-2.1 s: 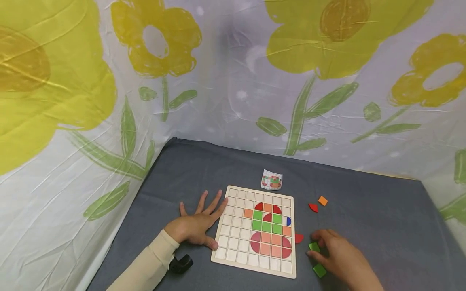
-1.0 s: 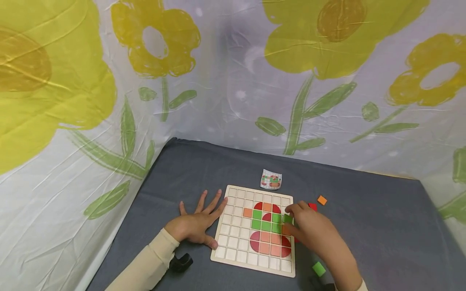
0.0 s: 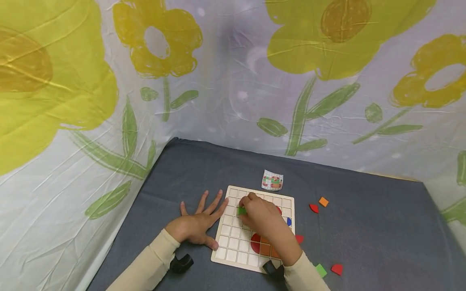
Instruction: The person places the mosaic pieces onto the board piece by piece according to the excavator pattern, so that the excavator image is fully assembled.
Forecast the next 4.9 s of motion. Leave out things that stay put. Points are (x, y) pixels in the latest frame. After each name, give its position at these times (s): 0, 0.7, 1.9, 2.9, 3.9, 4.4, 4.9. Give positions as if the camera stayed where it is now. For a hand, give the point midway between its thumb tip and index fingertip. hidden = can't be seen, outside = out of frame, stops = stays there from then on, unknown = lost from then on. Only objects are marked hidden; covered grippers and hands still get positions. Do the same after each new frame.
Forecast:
red quarter-circle tile: (315, 208) (315, 208) (315, 208) (315, 208) (311, 209) (306, 212) (283, 201)
right hand: (236, 211) (233, 211) (240, 208) (307, 204) (301, 209) (301, 211) (280, 204)

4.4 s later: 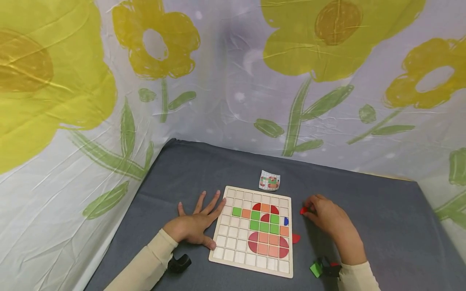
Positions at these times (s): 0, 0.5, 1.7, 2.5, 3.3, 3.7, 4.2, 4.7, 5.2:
red quarter-circle tile: (303, 211) (280, 201) (227, 210) stops
green square tile: (316, 270) (316, 270) (316, 270) (316, 270) (316, 270) (316, 270) (316, 268) (312, 262) (274, 231)
right hand: (297, 211) (277, 204) (226, 211) (225, 209) (259, 216) (297, 241) (307, 269) (303, 263) (269, 233)

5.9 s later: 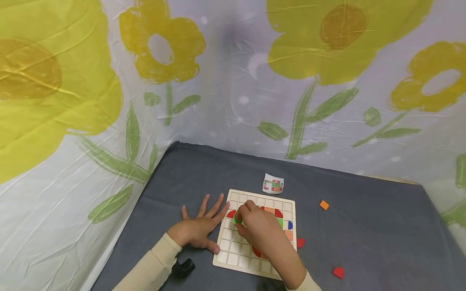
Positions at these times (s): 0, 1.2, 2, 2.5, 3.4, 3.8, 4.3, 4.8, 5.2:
green square tile: (237, 220) (228, 223) stops
orange square tile: (324, 205) (324, 205) (324, 205) (324, 206) (323, 207) (320, 208) (268, 204) (232, 225) (228, 229)
right hand: (234, 222) (224, 222) (238, 214) (287, 199) (312, 204) (311, 204) (260, 205) (226, 227) (222, 229)

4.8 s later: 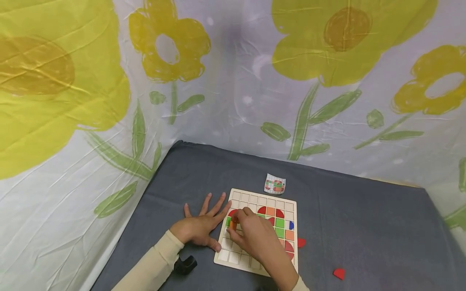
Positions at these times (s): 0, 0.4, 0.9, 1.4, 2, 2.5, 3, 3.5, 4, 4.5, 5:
orange square tile: (234, 223) (230, 228) (228, 229) stops
red quarter-circle tile: (301, 242) (301, 242) (301, 242) (301, 242) (301, 242) (301, 242) (301, 243) (303, 247) (304, 250) (267, 240) (232, 243)
right hand: (227, 225) (224, 227) (222, 228) (221, 229) (250, 225) (294, 236) (293, 244) (296, 247) (297, 247) (260, 241) (228, 244)

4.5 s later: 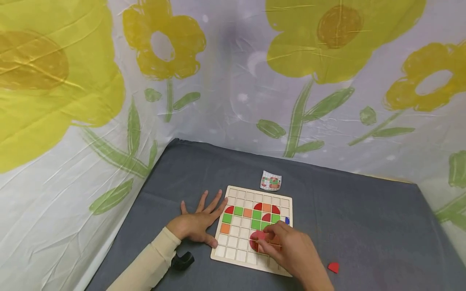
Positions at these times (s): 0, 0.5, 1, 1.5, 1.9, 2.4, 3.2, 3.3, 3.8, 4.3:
red quarter-circle tile: (262, 236) (228, 239) (223, 239) stops
red quarter-circle tile: (333, 267) (333, 267) (333, 267) (333, 267) (333, 267) (333, 267) (333, 267) (333, 267) (325, 261) (310, 254)
right hand: (256, 237) (224, 240) (220, 240) (217, 239) (216, 238) (217, 237) (308, 245) (319, 252) (313, 261) (299, 250)

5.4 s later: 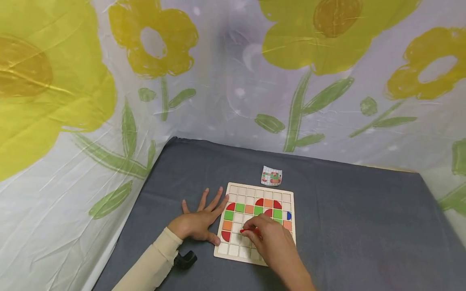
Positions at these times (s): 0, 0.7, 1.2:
red quarter-circle tile: (244, 231) (234, 237) (235, 236)
right hand: (239, 230) (230, 235) (229, 236)

